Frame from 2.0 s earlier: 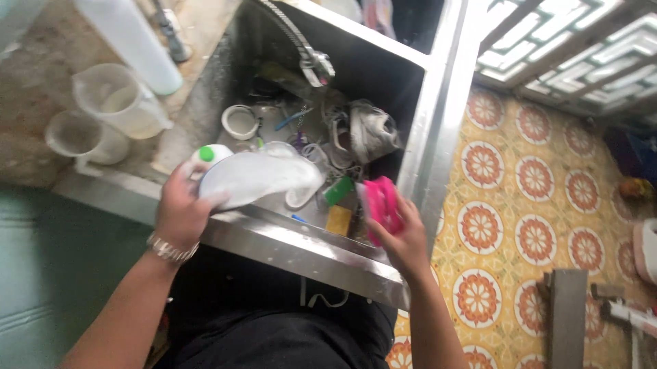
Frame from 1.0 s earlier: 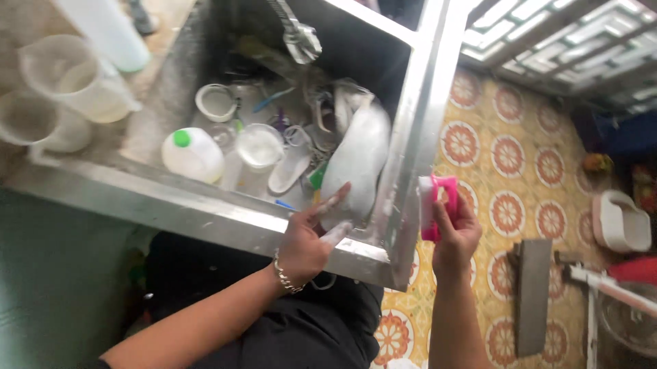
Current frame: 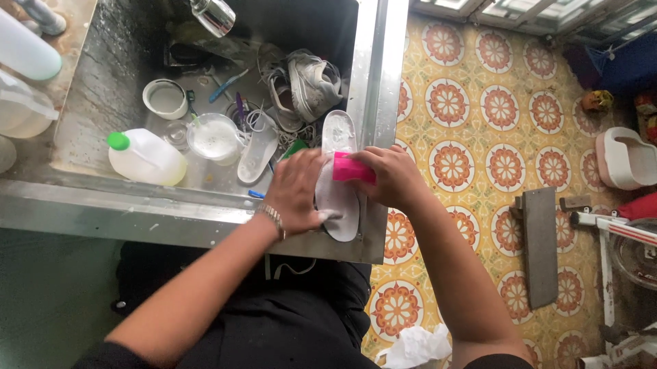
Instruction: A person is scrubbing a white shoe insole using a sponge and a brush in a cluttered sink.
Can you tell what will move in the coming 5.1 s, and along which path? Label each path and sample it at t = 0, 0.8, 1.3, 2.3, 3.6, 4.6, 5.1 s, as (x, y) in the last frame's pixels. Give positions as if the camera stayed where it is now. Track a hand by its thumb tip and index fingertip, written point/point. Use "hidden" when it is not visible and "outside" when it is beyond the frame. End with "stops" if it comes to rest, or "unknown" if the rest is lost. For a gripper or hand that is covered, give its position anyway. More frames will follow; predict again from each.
pink scrub brush: (352, 168) (357, 202) (350, 212) (347, 212) (332, 192) (334, 193) (298, 220)
white shoe insole: (339, 179) (341, 177) (339, 176) (339, 187) (284, 225) (287, 233) (280, 236)
left hand: (327, 216)/(330, 160) (336, 242)/(353, 162) (333, 235)/(353, 164) (338, 153)/(350, 136) (239, 234)/(252, 221) (238, 245)/(252, 227) (236, 244)/(251, 226)
right hand: (353, 184)/(350, 160) (356, 210)/(356, 199) (354, 223)/(356, 210) (352, 220)/(351, 205) (313, 197)/(336, 205) (310, 203)/(331, 197) (277, 231)/(301, 219)

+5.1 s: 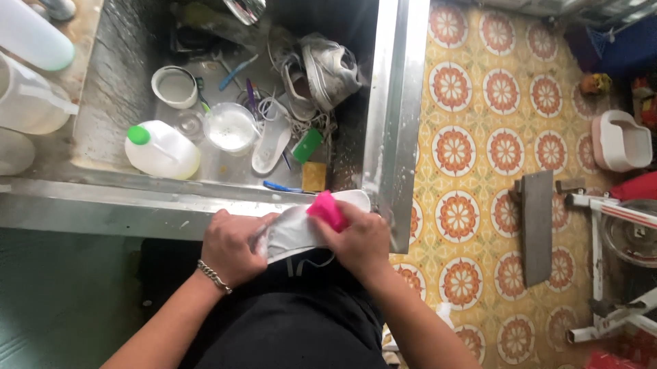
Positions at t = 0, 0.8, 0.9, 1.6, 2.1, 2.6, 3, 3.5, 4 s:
pink scrub brush: (327, 211) (349, 195) (360, 184) (345, 200) (342, 217) (358, 204) (394, 190) (358, 200) (352, 194)
white shoe insole: (307, 227) (310, 224) (314, 222) (314, 225) (313, 228) (316, 222) (308, 206) (226, 81) (226, 78)
white shoe insole: (271, 138) (271, 138) (271, 138) (271, 138) (271, 138) (271, 138) (271, 138) (271, 138) (274, 124)
left hand: (263, 236)/(278, 217) (266, 237)/(282, 219) (267, 238)/(279, 222) (269, 236)/(283, 220) (268, 237)/(283, 221) (272, 236)/(286, 219) (264, 225)/(277, 209) (233, 86)/(187, 62) (282, 157)/(256, 131)
right hand: (307, 222)/(329, 209) (331, 200)/(346, 200) (343, 191)/(363, 190) (327, 208)/(350, 207) (322, 229)/(343, 221) (340, 210)/(363, 211) (372, 196)/(397, 188) (335, 212)/(352, 195) (338, 205)/(347, 190)

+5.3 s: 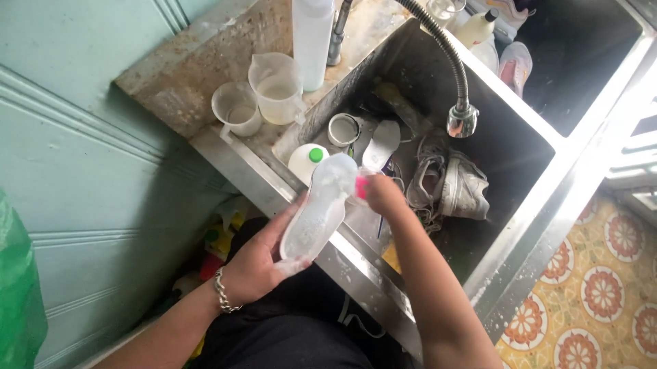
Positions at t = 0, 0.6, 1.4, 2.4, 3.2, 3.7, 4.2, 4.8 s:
pink scrub brush: (362, 188) (419, 273) (393, 285) (385, 304) (404, 295) (404, 289) (373, 298) (398, 282)
white shoe insole: (319, 208) (413, 250) (422, 257) (414, 282) (402, 282) (403, 285) (400, 279) (389, 285)
left hand: (308, 262)/(305, 192) (400, 305)/(405, 248) (387, 306)/(402, 251) (380, 332)/(399, 273) (365, 328)/(393, 279) (378, 341)/(385, 261) (383, 317)/(386, 267) (381, 319)/(385, 271)
right hand: (365, 195)/(363, 193) (415, 274)/(426, 270) (388, 290)/(396, 289) (386, 309)/(397, 307) (389, 303)/(392, 295) (404, 288)/(407, 280) (374, 296)/(374, 290) (406, 281)/(400, 275)

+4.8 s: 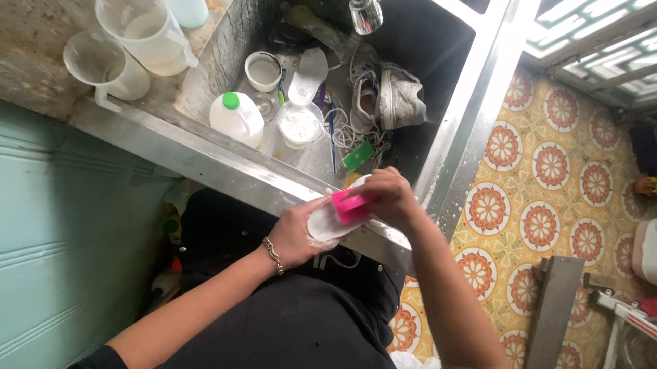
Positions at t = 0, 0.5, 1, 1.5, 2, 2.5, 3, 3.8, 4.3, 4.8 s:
pink scrub brush: (351, 205) (322, 229) (349, 207) (344, 207) (322, 229) (354, 205) (315, 226) (329, 221) (367, 198) (312, 228)
white shoe insole: (342, 210) (366, 201) (346, 209) (346, 208) (362, 198) (342, 213) (362, 198) (361, 199) (347, 213) (362, 198)
left hand: (341, 243)/(336, 199) (339, 243)/(334, 200) (336, 244)/(331, 199) (335, 246)/(327, 202) (338, 247)/(331, 208) (334, 242)/(334, 200) (334, 237)/(329, 213) (335, 239)/(334, 200) (336, 241)/(334, 200) (339, 241)/(328, 224)
right hand: (359, 202)/(350, 198) (329, 221)/(323, 224) (354, 202)/(352, 192) (353, 208)/(349, 194) (333, 229)/(326, 217) (365, 205)/(360, 198) (328, 225)/(319, 212) (336, 230)/(336, 210) (373, 196)/(371, 186) (321, 230)/(316, 216)

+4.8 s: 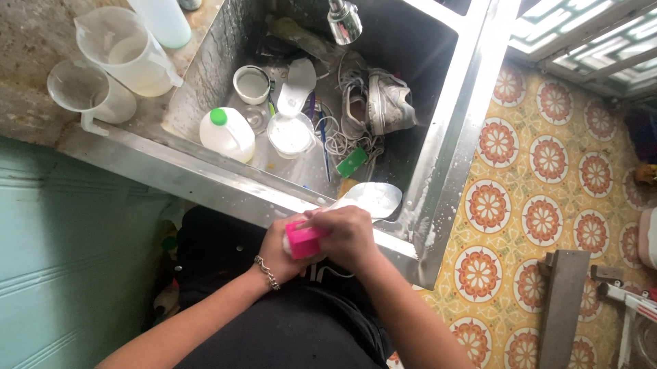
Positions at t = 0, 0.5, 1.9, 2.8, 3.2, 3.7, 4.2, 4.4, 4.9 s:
pink scrub brush: (305, 239) (314, 235) (325, 216) (340, 209) (340, 205) (381, 174) (361, 203) (344, 203) (377, 187)
white shoe insole: (351, 207) (354, 206) (318, 239) (308, 240) (311, 242) (312, 230) (321, 191) (314, 184) (287, 205)
left hand: (330, 252)/(319, 236) (337, 265)/(327, 223) (303, 249)/(309, 241) (290, 257)/(294, 240) (285, 263)/(291, 249) (293, 250)/(295, 245) (306, 221)/(308, 208) (308, 214)/(300, 194) (268, 234)/(244, 216)
right hand: (315, 240)/(308, 227) (323, 231)/(319, 227) (332, 221)/(327, 205) (338, 218)/(342, 203) (357, 204)/(343, 196) (378, 169)/(382, 161) (373, 206)/(351, 208) (322, 217)/(323, 212) (357, 202)/(397, 160)

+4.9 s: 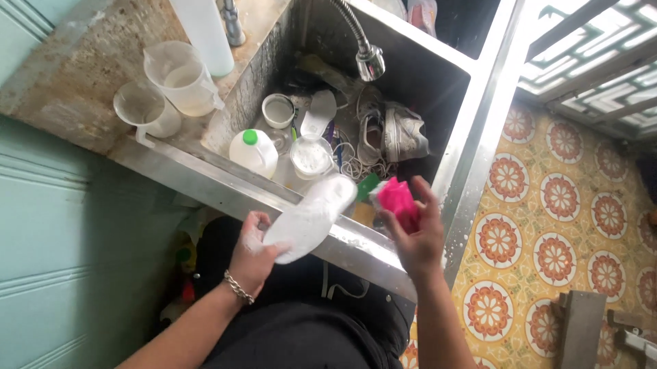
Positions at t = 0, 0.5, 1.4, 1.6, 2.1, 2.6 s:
pink scrub brush: (396, 204) (343, 235) (346, 247) (362, 232) (369, 211) (430, 210)
white shoe insole: (309, 217) (348, 209) (357, 211) (351, 214) (357, 215) (353, 204)
left hand: (290, 243)/(269, 225) (346, 254)/(334, 207) (340, 259)/(332, 198) (346, 257)/(338, 203) (347, 263)/(338, 207) (329, 242)/(326, 187)
right hand: (377, 217)/(415, 181) (327, 250)/(342, 229) (335, 262)/(345, 238) (354, 245)/(361, 228) (360, 221)/(365, 206) (423, 211)/(427, 199)

